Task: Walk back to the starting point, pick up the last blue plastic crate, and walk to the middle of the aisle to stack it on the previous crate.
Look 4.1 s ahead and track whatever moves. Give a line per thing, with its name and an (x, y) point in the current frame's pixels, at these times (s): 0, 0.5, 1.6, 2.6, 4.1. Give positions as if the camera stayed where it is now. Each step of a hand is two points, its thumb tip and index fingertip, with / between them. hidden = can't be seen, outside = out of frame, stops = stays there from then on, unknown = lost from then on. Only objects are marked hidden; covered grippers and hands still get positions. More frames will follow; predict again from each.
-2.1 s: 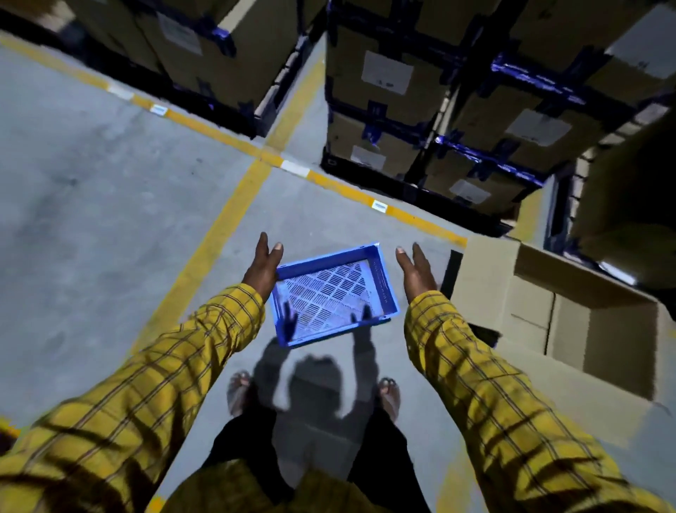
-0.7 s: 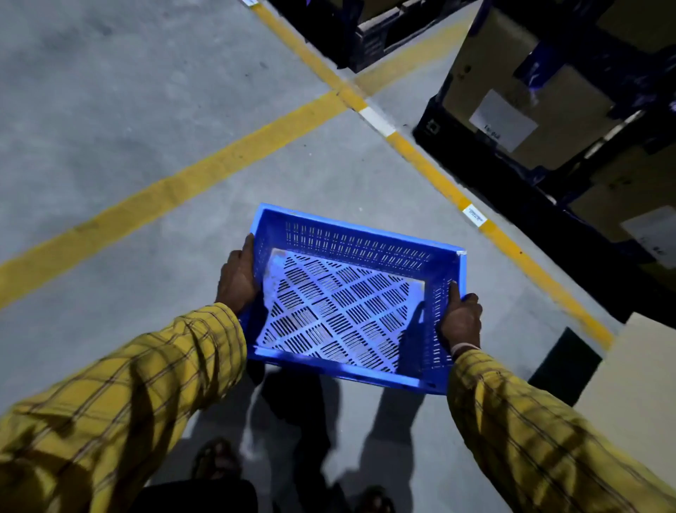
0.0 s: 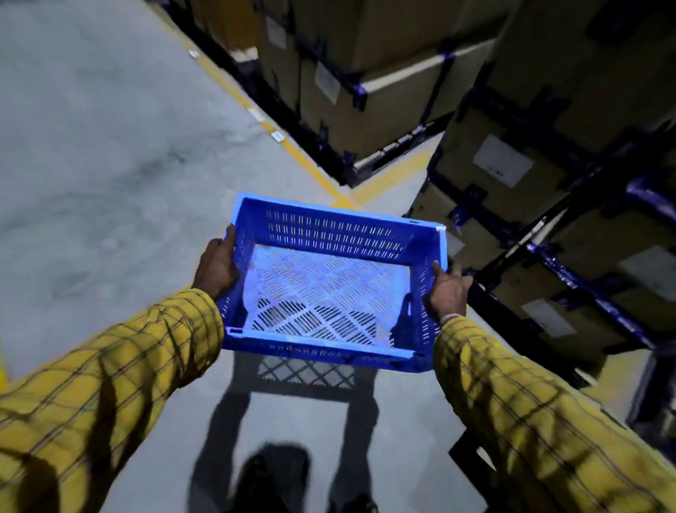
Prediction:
blue plastic crate: (332, 286) (277, 183) outside outside outside
left hand: (232, 270)/(227, 227) (111, 161)/(100, 94) outside outside outside
right hand: (434, 287)/(435, 263) (444, 190)/(446, 157) outside outside outside

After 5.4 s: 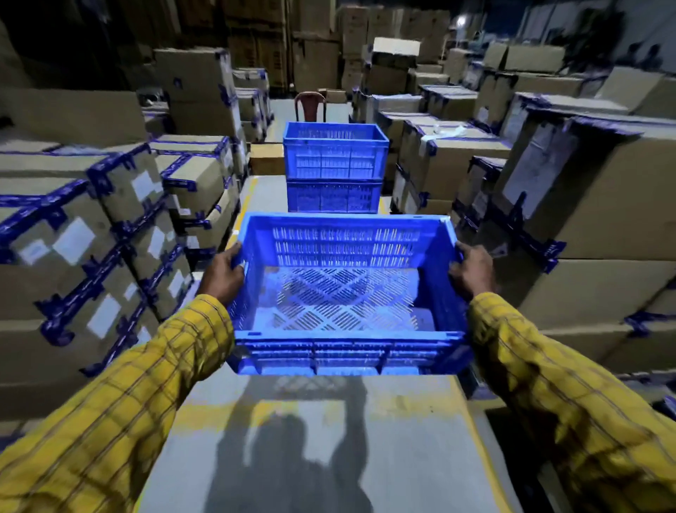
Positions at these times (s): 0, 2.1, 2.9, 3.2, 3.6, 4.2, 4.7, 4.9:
blue plastic crate: (348, 294) (335, 127) (337, 125) (333, 122) stops
left hand: (241, 267)/(239, 245) (287, 86)/(285, 84) (301, 87)/(292, 93) (308, 83)/(298, 94) (313, 93)/(308, 90) (320, 143)/(319, 141) (321, 151)/(319, 139) (315, 165)/(308, 155)
right hand: (458, 267)/(455, 251) (383, 87)/(382, 85) (377, 96)/(386, 97) (373, 85)/(384, 93) (373, 88)/(378, 84) (360, 139)/(361, 139) (359, 157)/(366, 142) (365, 175)/(382, 168)

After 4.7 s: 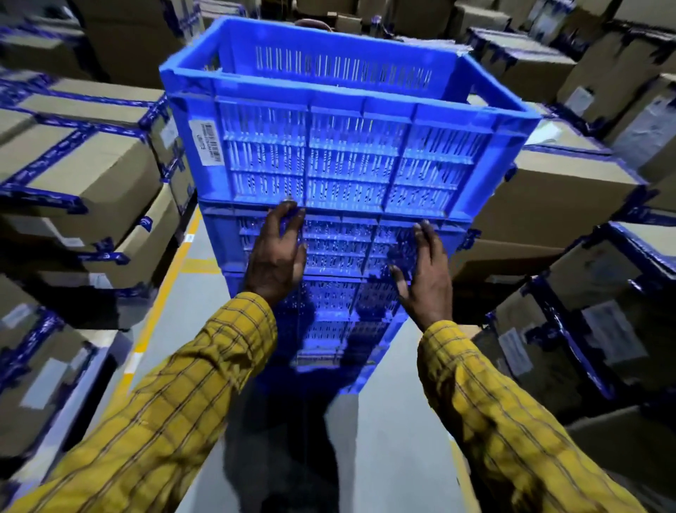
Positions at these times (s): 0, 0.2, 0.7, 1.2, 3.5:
left hand: (301, 243)/(297, 211) (284, 270)/(268, 241) (252, 272)/(229, 259) (254, 274)/(226, 255) (261, 357)/(261, 336)
right hand: (397, 263)/(421, 228) (403, 291)/(442, 270) (405, 286)/(426, 270) (408, 289)/(425, 278) (360, 362)/(387, 340)

